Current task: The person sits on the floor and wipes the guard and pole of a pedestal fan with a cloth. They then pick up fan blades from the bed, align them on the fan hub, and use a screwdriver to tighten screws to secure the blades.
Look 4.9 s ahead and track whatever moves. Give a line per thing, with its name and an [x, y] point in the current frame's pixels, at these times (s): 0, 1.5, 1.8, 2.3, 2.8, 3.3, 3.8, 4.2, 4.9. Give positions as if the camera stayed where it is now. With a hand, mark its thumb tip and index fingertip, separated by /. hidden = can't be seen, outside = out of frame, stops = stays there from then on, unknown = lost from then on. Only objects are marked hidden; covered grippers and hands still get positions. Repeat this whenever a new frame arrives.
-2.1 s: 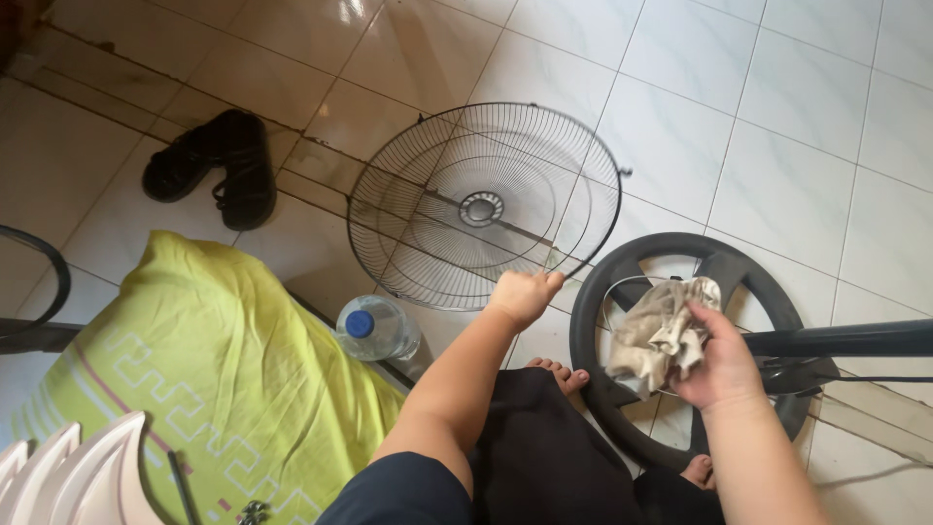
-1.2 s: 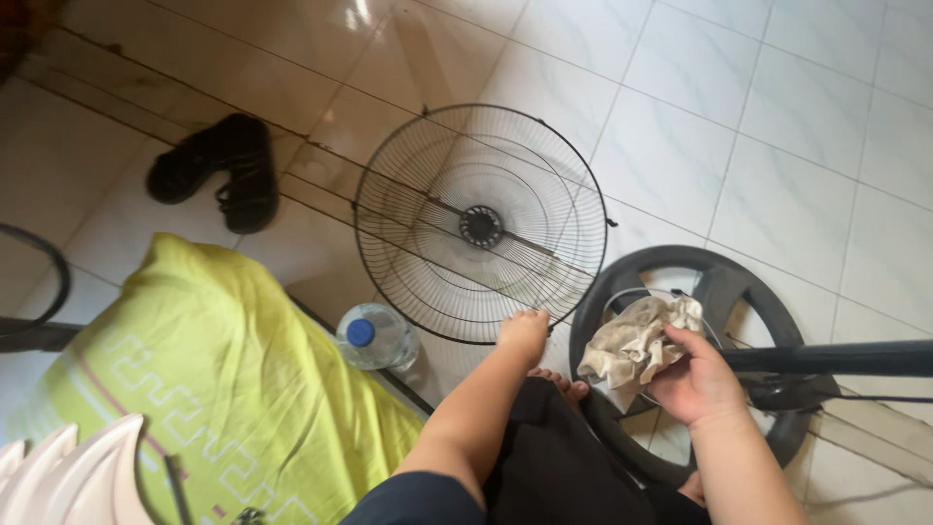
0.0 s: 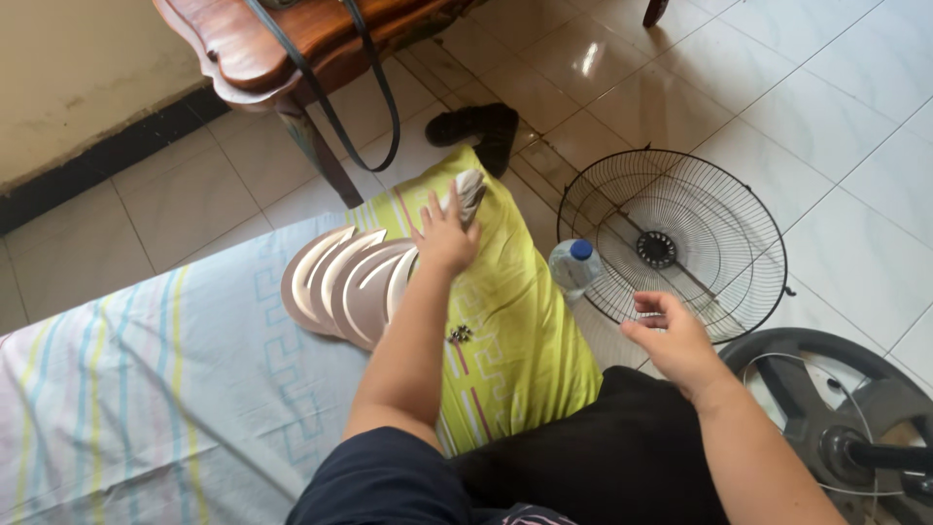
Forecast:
dirty white cloth: [468, 194] [451, 211] stops
curved bronze fan blade: [376, 295] [368, 302] [364, 301] [369, 302] [369, 306] [358, 283] [552, 185] [711, 227] [766, 266]
small metal screw: hidden hidden hidden hidden hidden hidden [618, 299] [734, 369] [783, 403]
left hand: [476, 226]/[448, 179] [365, 340]/[365, 338] [365, 343]/[353, 348] [379, 349]/[384, 364] [374, 360]/[371, 360] [373, 347]/[357, 327] [540, 286]/[539, 271] [695, 353]/[679, 323] [752, 406]/[743, 363]
right hand: [625, 326]/[633, 299] [618, 346]/[623, 328] [618, 351]/[623, 334] [603, 356]/[605, 337] [448, 347]/[437, 331] [448, 329]/[444, 329] [629, 303]/[624, 294] [750, 376]/[760, 364] [794, 408]/[800, 395]

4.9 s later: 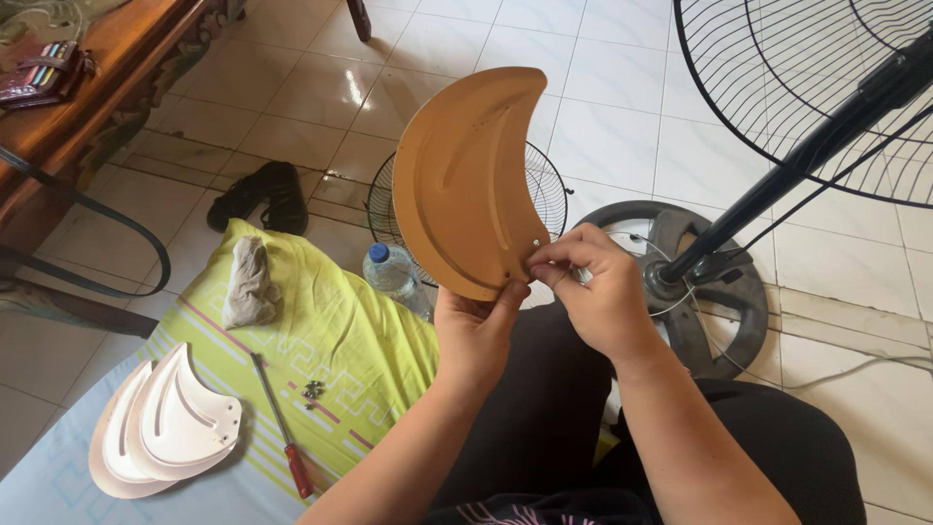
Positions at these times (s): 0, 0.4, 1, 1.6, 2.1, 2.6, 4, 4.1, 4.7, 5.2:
curved bronze fan blade: [466, 182] [471, 180] [436, 189] [20, 331] [52, 278] [333, 112] hidden outside outside outside
red-handled screwdriver: [281, 427] [281, 427] [281, 427] [281, 427] [296, 419] [657, 204] hidden hidden outside outside
left hand: [518, 285]/[496, 259] [524, 292]/[502, 261] [485, 285]/[478, 263] [170, 375]/[144, 357] [191, 333]/[170, 321] [419, 241]/[405, 218] outside outside outside outside
right hand: [538, 269]/[533, 258] [539, 266]/[552, 231] [497, 273]/[501, 242] [318, 510]/[284, 478] [325, 449]/[317, 446] [575, 316]/[590, 293] outside outside outside outside

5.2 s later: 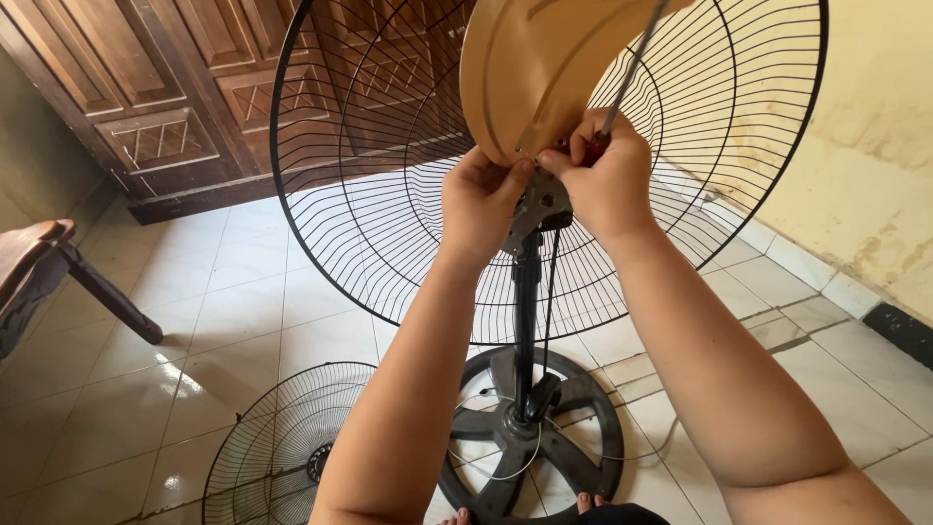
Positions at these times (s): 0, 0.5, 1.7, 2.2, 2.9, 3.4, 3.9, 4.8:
curved bronze fan blade: [536, 66] [536, 68] [568, 52] [519, 66] [488, 97] [493, 98] [497, 100] [479, 98]
red-handled screwdriver: [627, 80] [622, 83] [568, 79] [548, 85] [681, 255] [662, 245] [647, 237] [661, 226]
left hand: [526, 163]/[526, 152] [521, 163]/[518, 158] [524, 161]/[520, 148] [522, 159]/[520, 155] [513, 163]/[514, 158] [515, 163]/[516, 160] [518, 163]/[520, 161] [505, 166]/[508, 160]
right hand: [545, 156]/[579, 150] [540, 155]/[577, 157] [539, 155]/[575, 153] [536, 159]/[567, 150] [705, 275]/[712, 251] [686, 266]/[696, 243] [671, 263]/[687, 249] [693, 247]/[725, 241]

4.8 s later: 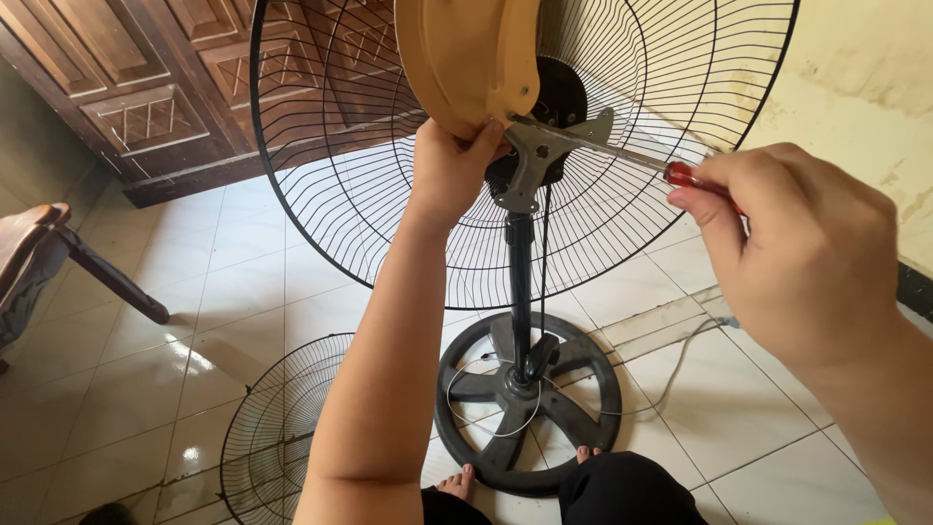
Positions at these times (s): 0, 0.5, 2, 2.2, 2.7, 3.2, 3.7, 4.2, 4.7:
red-handled screwdriver: [641, 160] [649, 168] [642, 160] [647, 157] [630, 178] [633, 170] [635, 167] [641, 166] [636, 174]
right hand: [678, 189]/[709, 179] [710, 211]/[712, 184] [696, 208]/[740, 179] [699, 202]/[750, 170] [677, 236]/[730, 192] [681, 217]/[724, 183] [673, 226]/[738, 198] [668, 219]/[732, 194] [674, 226]/[734, 188]

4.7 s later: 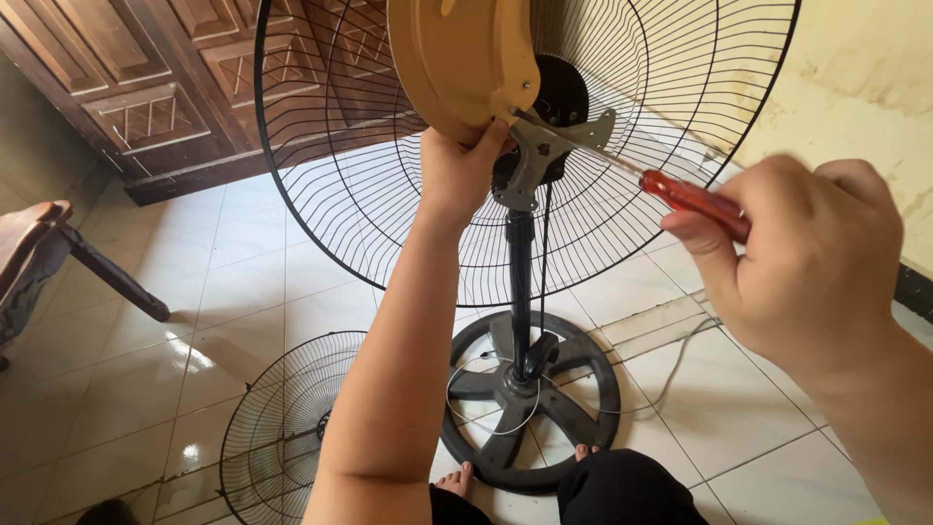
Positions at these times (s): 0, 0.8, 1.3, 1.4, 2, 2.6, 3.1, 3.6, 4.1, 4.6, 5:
red-handled screwdriver: [634, 174] [630, 172] [630, 163] [624, 166] [625, 165] [630, 167] [622, 183] [608, 190] [648, 178] [729, 77] [630, 72]
left hand: [499, 120]/[508, 115] [500, 119]/[508, 115] [500, 119]/[507, 114] [499, 119]/[507, 114] [501, 119]/[507, 114] [500, 118]/[505, 118] [496, 118]/[496, 112] [484, 128]/[487, 123] [478, 126]/[483, 122] [432, 96]/[476, 101] [439, 89]/[479, 90]
right hand: [672, 225]/[732, 188] [669, 224]/[721, 205] [662, 212]/[706, 178] [663, 220]/[703, 179] [665, 202]/[705, 197] [662, 194]/[699, 192] [646, 214]/[673, 212] [635, 229]/[664, 224] [703, 211]/[707, 203] [642, 158]/[659, 149] [585, 137]/[610, 134]

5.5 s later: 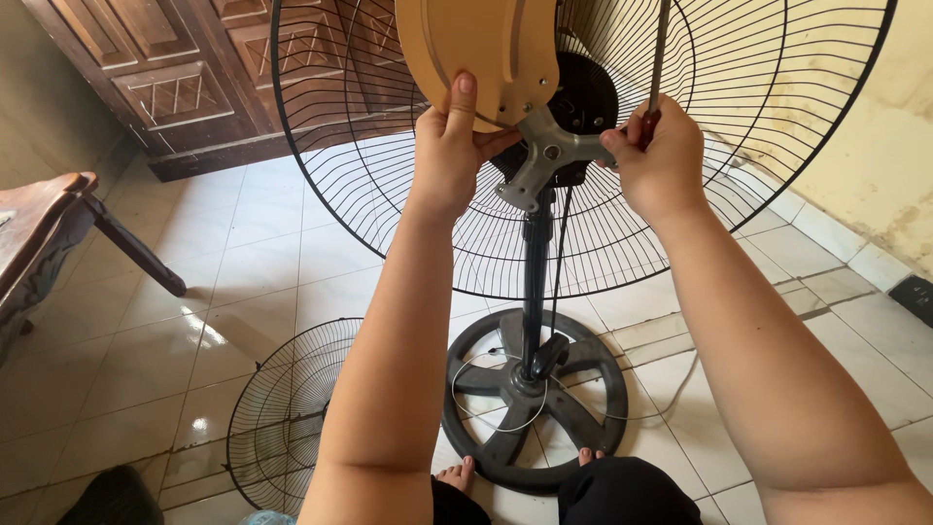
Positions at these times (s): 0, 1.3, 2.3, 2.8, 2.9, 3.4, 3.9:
red-handled screwdriver: [657, 73] [646, 70] [646, 73] [710, 115] [701, 150] [680, 179] [669, 176]
left hand: [460, 77]/[500, 82] [460, 73]/[497, 80] [459, 78]/[495, 84] [473, 79]/[508, 87] [480, 80]/[514, 89] stops
right hand: [608, 133]/[631, 134] [604, 130]/[628, 134] [603, 132]/[625, 133] [691, 203]/[715, 180] [707, 224]/[734, 190] [716, 218]/[731, 187] [706, 214]/[715, 181]

